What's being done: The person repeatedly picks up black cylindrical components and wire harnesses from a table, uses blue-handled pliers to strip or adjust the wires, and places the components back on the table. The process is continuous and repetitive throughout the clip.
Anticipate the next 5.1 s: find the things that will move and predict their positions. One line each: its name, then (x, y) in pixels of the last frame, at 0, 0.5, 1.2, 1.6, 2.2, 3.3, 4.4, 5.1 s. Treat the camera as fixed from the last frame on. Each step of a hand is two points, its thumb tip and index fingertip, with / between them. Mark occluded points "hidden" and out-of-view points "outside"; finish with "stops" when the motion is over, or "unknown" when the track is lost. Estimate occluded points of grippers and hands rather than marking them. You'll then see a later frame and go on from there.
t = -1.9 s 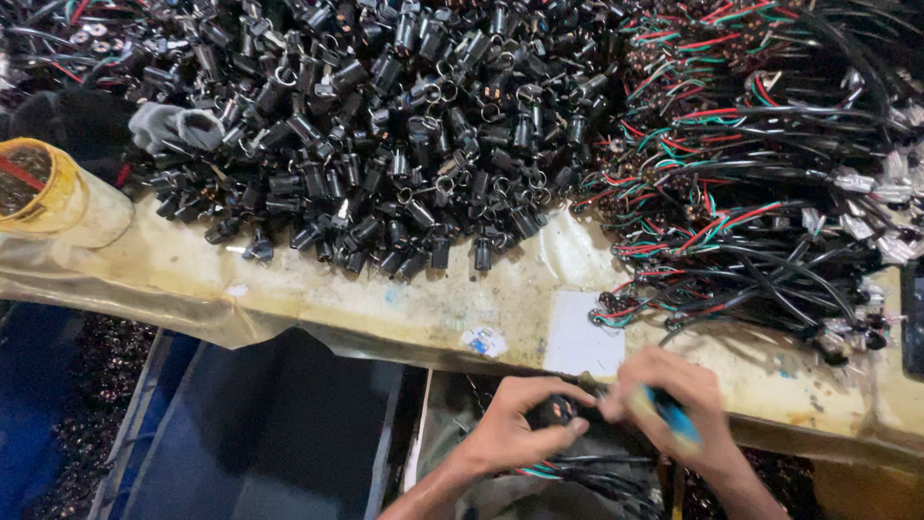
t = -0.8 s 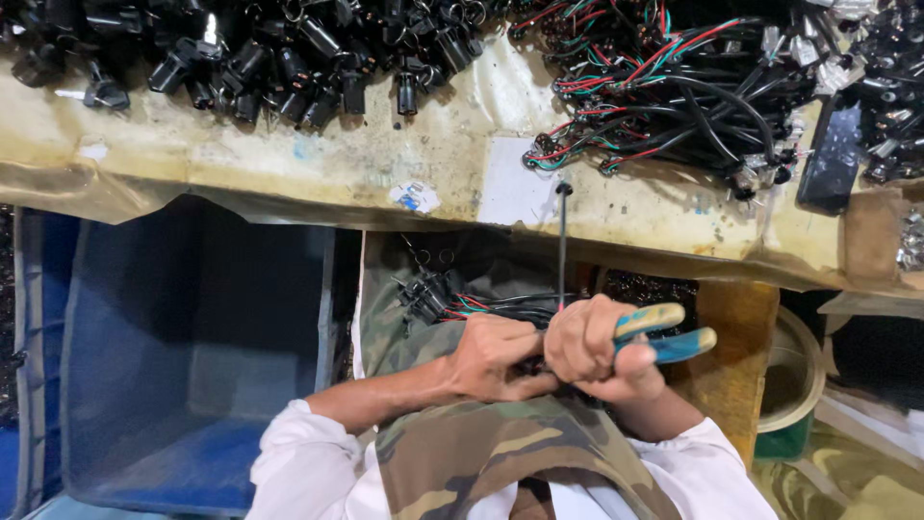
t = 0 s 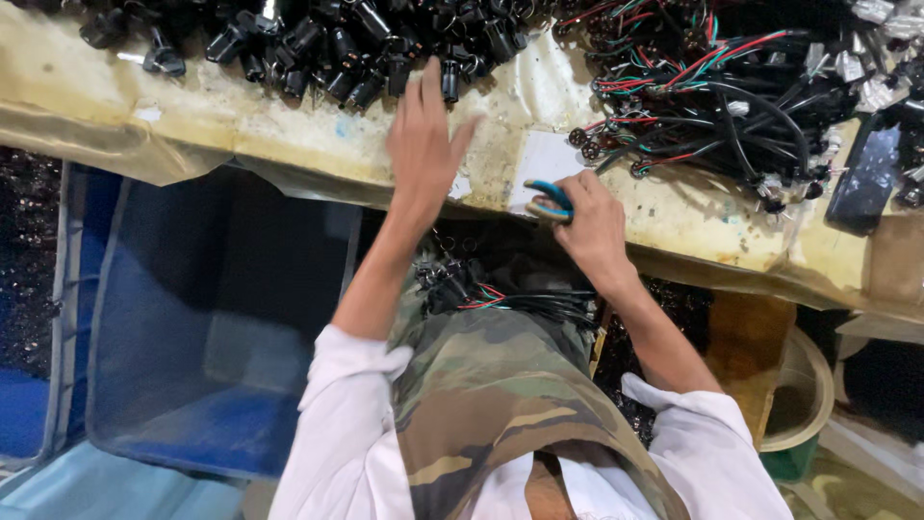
blue-handled pliers: (550, 202) (554, 204) (720, 321) (555, 285) (577, 318) (655, 178) (572, 176) (591, 265)
black cylindrical key switch: (450, 82) (491, 177) (534, 250) (514, 283) (526, 332) (471, 329) hidden hidden
black wire harness: hidden hidden (637, 206) (532, 180) (556, 213) (543, 337) hidden hidden
black cylindrical key switch: hidden hidden hidden hidden hidden hidden (456, 126) (536, 272)
left hand: (473, 116)/(439, 69) (507, 191)/(514, 163) (546, 273)/(556, 252) (537, 316)/(533, 300) (541, 338)/(538, 315) (481, 368)/(502, 355) (423, 90)/(461, 93) (553, 291)/(552, 271)
right hand: (559, 212)/(561, 190) (550, 194)/(566, 183) (627, 297)/(642, 275) (530, 280)/(536, 260) (564, 334)/(565, 321) (619, 186)/(640, 161) (556, 184)/(571, 167) (566, 271)/(567, 254)

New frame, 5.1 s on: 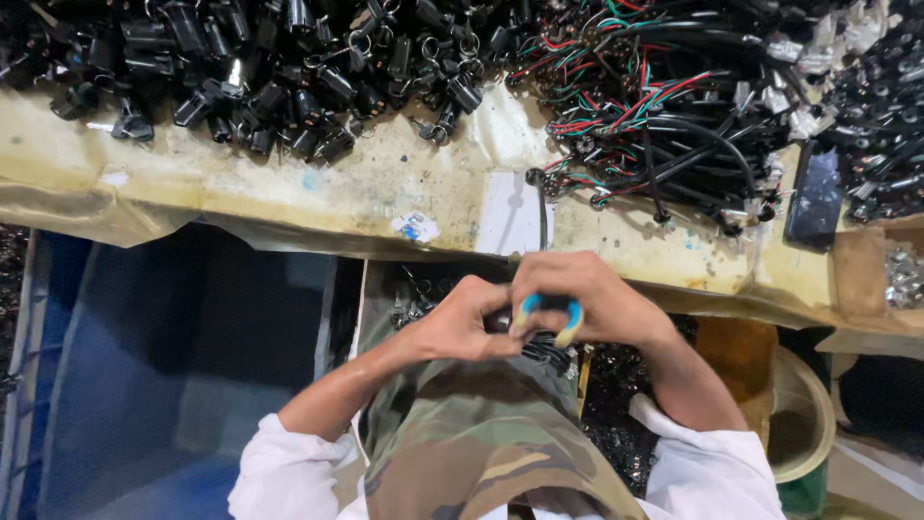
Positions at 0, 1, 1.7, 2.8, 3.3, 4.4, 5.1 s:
blue-handled pliers: (549, 312) (535, 335) (599, 343) (733, 203) (520, 229) (620, 314) (583, 175)
black cylindrical key switch: (498, 321) (493, 350) (510, 370) hidden hidden hidden hidden
black wire harness: (543, 231) (523, 248) (542, 271) (499, 317) stops
black cylindrical key switch: hidden hidden hidden hidden (464, 238) (530, 378) (450, 372)
black wire harness: hidden hidden hidden hidden hidden (560, 278) (487, 388)
left hand: (516, 339)/(514, 319) (508, 369)/(505, 347) (535, 390)/(518, 377) (474, 136)/(448, 118) (484, 252)/(472, 223) (544, 394)/(529, 373) (454, 397)/(455, 382)
right hand: (526, 319)/(524, 304) (510, 352)/(505, 326) (618, 352)/(577, 359) (719, 180)/(706, 182) (531, 248)/(529, 215) (672, 307)/(600, 329) (546, 187)/(560, 169)

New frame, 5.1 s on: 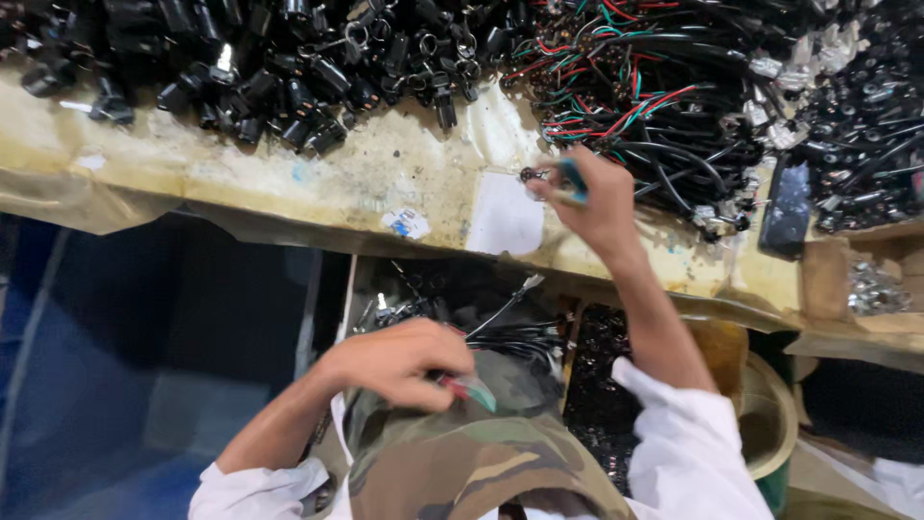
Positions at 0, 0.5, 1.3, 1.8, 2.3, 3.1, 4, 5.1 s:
blue-handled pliers: (570, 181) (578, 168) (500, 235) (651, 250) (526, 312) (605, 296) (822, 48) (549, 242)
black cylindrical key switch: hidden hidden (463, 270) (477, 295) (480, 321) (497, 356) hidden hidden
black wire harness: hidden hidden (632, 222) (568, 225) (501, 230) (490, 272) hidden hidden
left hand: (440, 403)/(441, 387) (424, 120)/(451, 93) (487, 287)/(484, 264) (507, 316)/(514, 284) (504, 343)/(493, 328) (521, 364)/(505, 354) (501, 61)/outside (443, 274)/(442, 251)
right hand: (533, 191)/(548, 174) (550, 154)/(568, 142) (506, 259)/(512, 228) (590, 234)/(595, 229) (498, 321)/(504, 305) (610, 285)/(576, 318) outside/(779, 18) (510, 232)/(537, 227)

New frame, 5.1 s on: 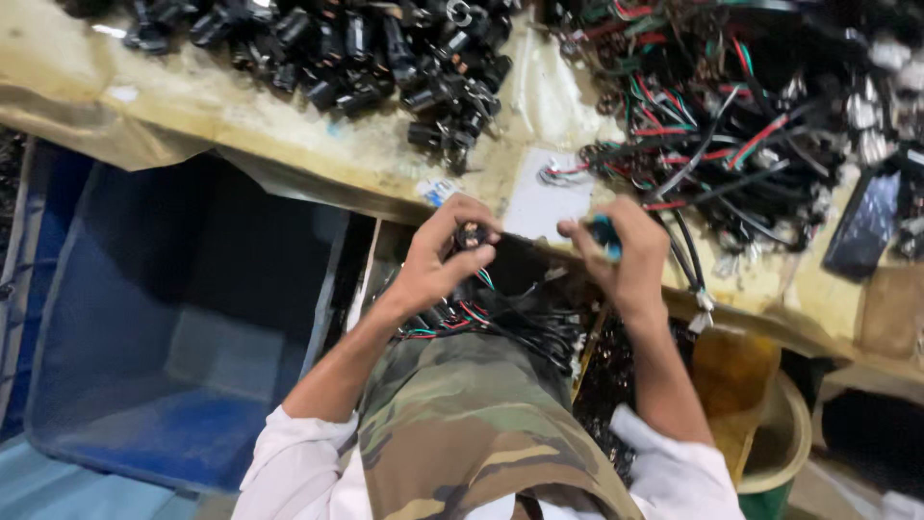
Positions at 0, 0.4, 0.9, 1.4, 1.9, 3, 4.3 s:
blue-handled pliers: (603, 235) (567, 211) (583, 346) (567, 334) (660, 331) (591, 232) (570, 291)
black cylindrical key switch: (469, 237) (478, 256) (512, 345) (509, 334) (517, 357) hidden hidden
black wire harness: hidden hidden (572, 241) (544, 221) (551, 263) hidden hidden
black cylindrical key switch: hidden hidden hidden hidden hidden (462, 201) (513, 306)
black wire harness: hidden hidden hidden hidden hidden (685, 195) (622, 213)
left hand: (487, 252)/(490, 228) (505, 273)/(501, 249) (525, 374)/(528, 351) (532, 361)/(523, 337) (529, 362)/(531, 341) (459, 222)/(474, 195) (531, 328)/(526, 313)
right hand: (563, 219)/(593, 218) (552, 221)/(568, 200) (547, 342)/(551, 327) (532, 341)/(534, 325) (726, 379)/(632, 338) (554, 229)/(566, 211) (537, 317)/(541, 296)

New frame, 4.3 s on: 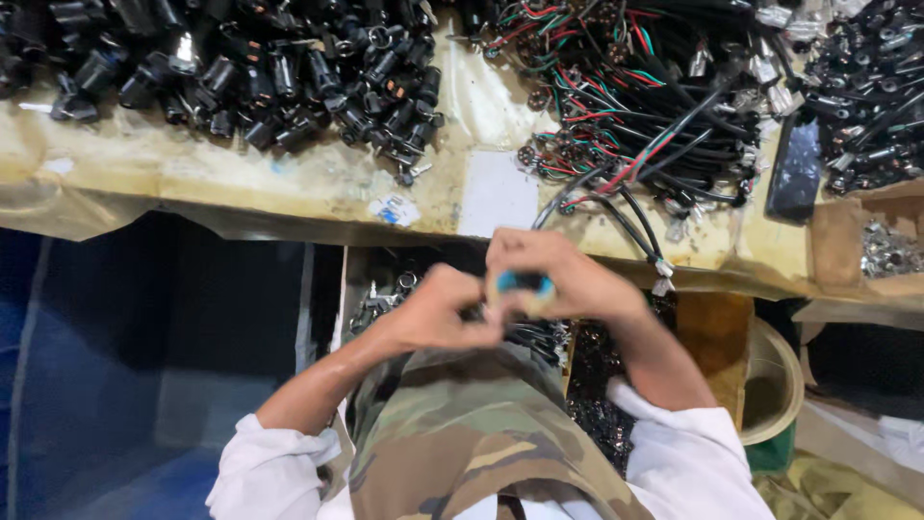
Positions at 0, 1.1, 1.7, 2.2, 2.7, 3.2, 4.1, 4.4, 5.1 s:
blue-handled pliers: (521, 287) (636, 208) (684, 119) (508, 194) (538, 217) (499, 285) (521, 322) (553, 250) (500, 207)
black cylindrical key switch: (474, 312) (447, 364) hidden hidden hidden hidden hidden hidden hidden
black wire harness: (556, 202) (521, 300) hidden hidden hidden hidden hidden hidden hidden
black cylindrical key switch: hidden hidden hidden (401, 187) (460, 257) (450, 300) hidden hidden hidden
black wire harness: hidden hidden hidden hidden (599, 149) (517, 197) hidden hidden hidden
left hand: (495, 330)/(488, 316) (478, 379)/(476, 360) (359, 150)/(370, 105) (411, 200)/(395, 168) (468, 276)/(470, 244) (477, 313)/(471, 292) (443, 368)/(464, 345) (435, 231)/(436, 215) (456, 258)/(450, 227)
right hand: (495, 319)/(494, 298) (592, 211)/(579, 197) (615, 92)/(623, 96) (501, 208)/(518, 184) (503, 223)/(515, 209) (460, 288)/(477, 272) (527, 300)/(516, 287) (533, 207)/(550, 206) (500, 212)/(504, 192)

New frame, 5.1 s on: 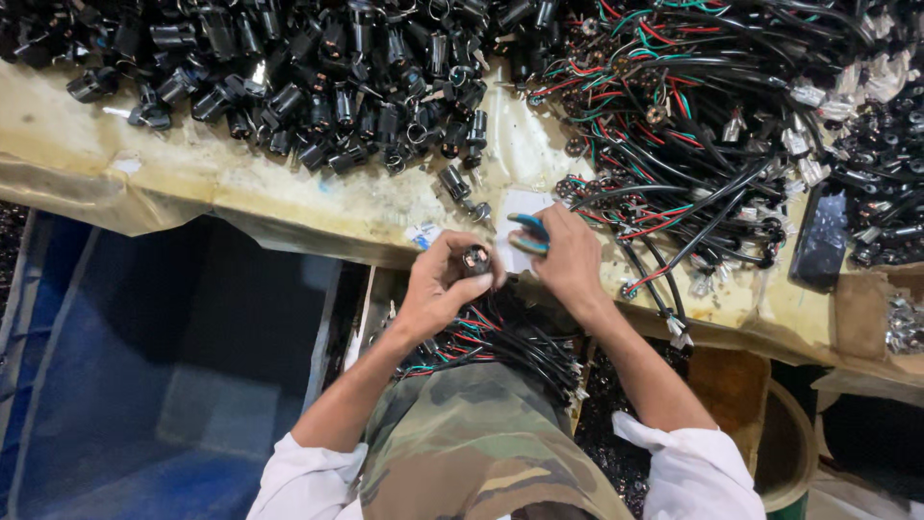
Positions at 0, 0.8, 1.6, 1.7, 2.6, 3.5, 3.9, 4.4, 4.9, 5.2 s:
blue-handled pliers: (530, 234) (555, 336) (629, 335) (628, 343) (632, 241) (543, 245) (550, 250) (561, 337) (573, 339) (639, 362)
black cylindrical key switch: (475, 261) (495, 346) (517, 378) (512, 381) hidden hidden hidden hidden hidden hidden
black wire harness: hidden (528, 241) (572, 279) (566, 277) hidden hidden hidden hidden hidden hidden
black cylindrical key switch: (455, 183) (455, 183) (455, 183) (455, 183) (455, 183) (470, 247) (454, 281) (496, 326) (485, 338) (519, 389)
black wire harness: hidden hidden hidden hidden hidden hidden hidden (524, 277) (511, 239) (529, 282)
left hand: (488, 278)/(486, 248) (514, 373)/(515, 348) (527, 394)/(525, 368) (534, 398)/(529, 373) (435, 334)/(464, 305) (482, 256)/(478, 229) (446, 266)/(466, 289) (512, 345)/(524, 314) (501, 350)/(492, 331) (531, 414)/(531, 378)
right hand: (529, 239)/(535, 221) (520, 349)/(521, 334) (685, 369)/(608, 358) (660, 372)/(595, 372) (637, 232)/(642, 219) (533, 260)/(537, 233) (551, 257)/(555, 239) (547, 345)/(534, 322) (515, 340)/(543, 322) (696, 388)/(605, 379)

